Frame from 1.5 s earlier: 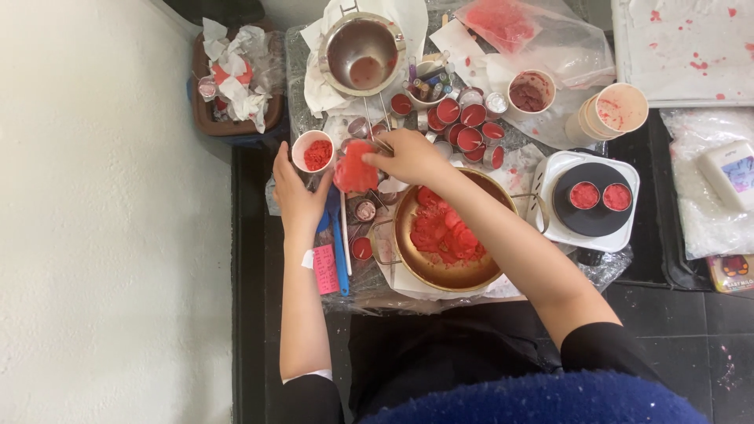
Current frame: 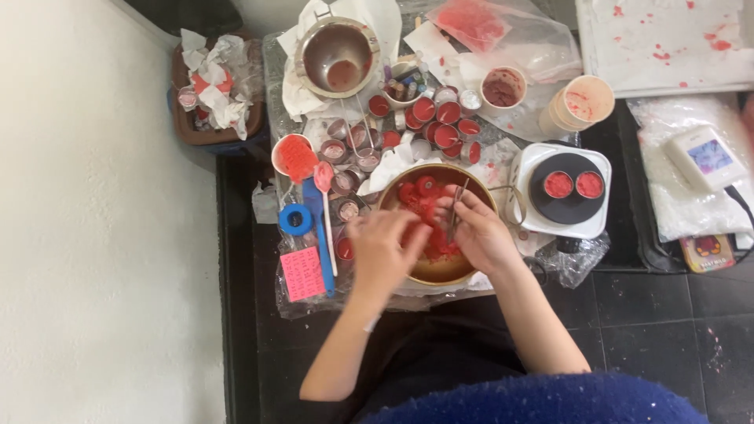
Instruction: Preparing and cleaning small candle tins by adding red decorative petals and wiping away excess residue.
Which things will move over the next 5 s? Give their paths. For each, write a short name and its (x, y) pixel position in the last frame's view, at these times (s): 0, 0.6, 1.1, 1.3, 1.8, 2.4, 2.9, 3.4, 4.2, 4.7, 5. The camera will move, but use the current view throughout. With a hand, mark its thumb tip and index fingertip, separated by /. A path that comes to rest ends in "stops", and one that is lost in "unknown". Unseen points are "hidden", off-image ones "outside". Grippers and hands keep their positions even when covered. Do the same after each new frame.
metal tweezers with pink end: (456, 210) (449, 222) (431, 238) (435, 235) (439, 220) (585, 210) (604, 205) (606, 208) (605, 204) (606, 201) (629, 207)
left hand: (427, 229)/(415, 218) (442, 254)/(432, 250) (415, 242)/(415, 241) (428, 246)/(434, 245) (420, 243)/(418, 239) (348, 219)/(344, 213) (441, 218)/(424, 186) (443, 224)/(420, 184) (441, 224)/(414, 186) stops
right hand: (461, 203)/(450, 188) (454, 220)/(439, 210) (432, 233)/(431, 228) (430, 232)/(430, 228) (433, 244)/(422, 228) (586, 203)/(570, 194) (608, 202)/(616, 197) (612, 205)/(619, 203) (611, 199)/(615, 196) (609, 197)/(613, 193) (639, 196)/(643, 196)

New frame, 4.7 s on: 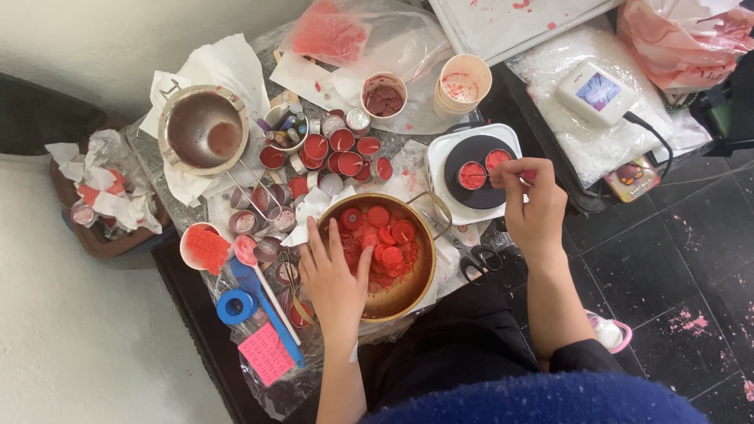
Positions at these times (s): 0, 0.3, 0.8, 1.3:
metal tweezers with pink end: (508, 174) (530, 172) (536, 166) (544, 166)
right hand: (509, 169)/(512, 165) (535, 160)/(539, 158) (541, 158)/(548, 156) (548, 154)/(555, 151)

